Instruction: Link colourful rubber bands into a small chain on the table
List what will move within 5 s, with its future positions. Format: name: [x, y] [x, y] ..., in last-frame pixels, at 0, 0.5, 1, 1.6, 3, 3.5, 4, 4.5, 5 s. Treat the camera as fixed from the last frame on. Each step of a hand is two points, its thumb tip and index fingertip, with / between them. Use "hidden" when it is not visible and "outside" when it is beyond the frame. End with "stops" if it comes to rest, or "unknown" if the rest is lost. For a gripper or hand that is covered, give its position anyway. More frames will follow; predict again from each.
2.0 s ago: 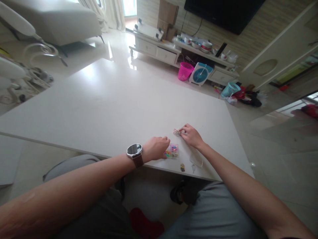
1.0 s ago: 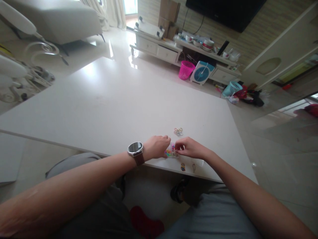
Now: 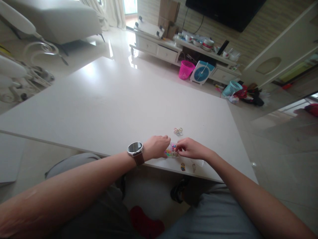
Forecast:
small cluster of linked rubber bands: [178, 131] [178, 131] [179, 131] [175, 132] [174, 125] [174, 125] stops
left hand: [167, 158]/[167, 146] [169, 158]/[169, 147] [174, 154]/[171, 146] [167, 144]/[168, 138] [177, 127]/[176, 126] [175, 126]/[172, 125] [175, 128]/[173, 127] [174, 128]/[174, 128] [175, 126]/[174, 125]
right hand: [181, 152]/[178, 155] [184, 133]/[183, 132] [177, 133]/[176, 133] [175, 135]/[176, 136] [176, 125]/[175, 127] [176, 123]/[176, 123] [177, 121]/[176, 122] [174, 128]/[173, 128] [174, 128]/[172, 130]

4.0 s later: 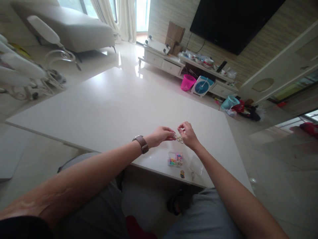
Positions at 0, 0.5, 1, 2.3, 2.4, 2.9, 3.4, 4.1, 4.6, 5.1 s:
small cluster of linked rubber bands: [175, 135] [175, 135] [175, 134] [175, 133] [174, 134] [177, 133] [175, 133] [177, 133] [173, 142] [173, 154]
left hand: [177, 135]/[175, 134] [176, 136]/[176, 135] [177, 133]/[176, 133] [176, 131]/[176, 133] [176, 130]/[177, 133] [177, 131]/[176, 129] [177, 131]/[175, 130] [180, 132]/[177, 132] [175, 136]/[174, 136] [168, 137]/[171, 137]
right hand: [178, 129]/[178, 130] [177, 135]/[175, 135] [176, 135]/[174, 137] [177, 135]/[176, 136] [176, 135]/[175, 136] [178, 131]/[179, 133] [177, 132]/[179, 132] [177, 132]/[179, 132] [174, 142]/[175, 142] [177, 154]/[175, 156]

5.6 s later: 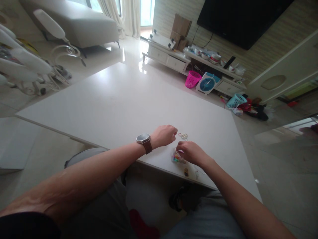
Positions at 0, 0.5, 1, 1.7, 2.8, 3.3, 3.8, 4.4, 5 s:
left hand: [173, 136]/[175, 137] [173, 139]/[173, 141] [172, 140]/[173, 142] stops
right hand: [181, 151]/[177, 153] [183, 152]/[178, 152] [187, 137]/[186, 134] [187, 137]/[186, 137] [185, 138]/[183, 137] [183, 135]/[183, 136] [183, 137]/[183, 138] [186, 138]/[185, 138] [183, 151]/[180, 150]

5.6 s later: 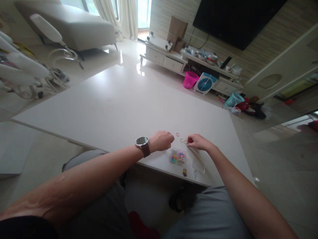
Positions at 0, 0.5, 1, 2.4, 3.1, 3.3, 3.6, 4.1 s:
red rubber band: [177, 134] [177, 134] [177, 134] [178, 135] [178, 145] [176, 149] hidden hidden
yellow rubber band: [181, 140] [181, 140] [181, 140] [179, 136] [179, 146] [177, 150] hidden hidden
right hand: [189, 145]/[188, 144] [190, 148]/[190, 149] [185, 141]/[185, 141] [180, 134]/[179, 134] [180, 145]/[181, 146] [179, 150]/[179, 151] [180, 150]/[178, 150] [181, 155]/[176, 155]

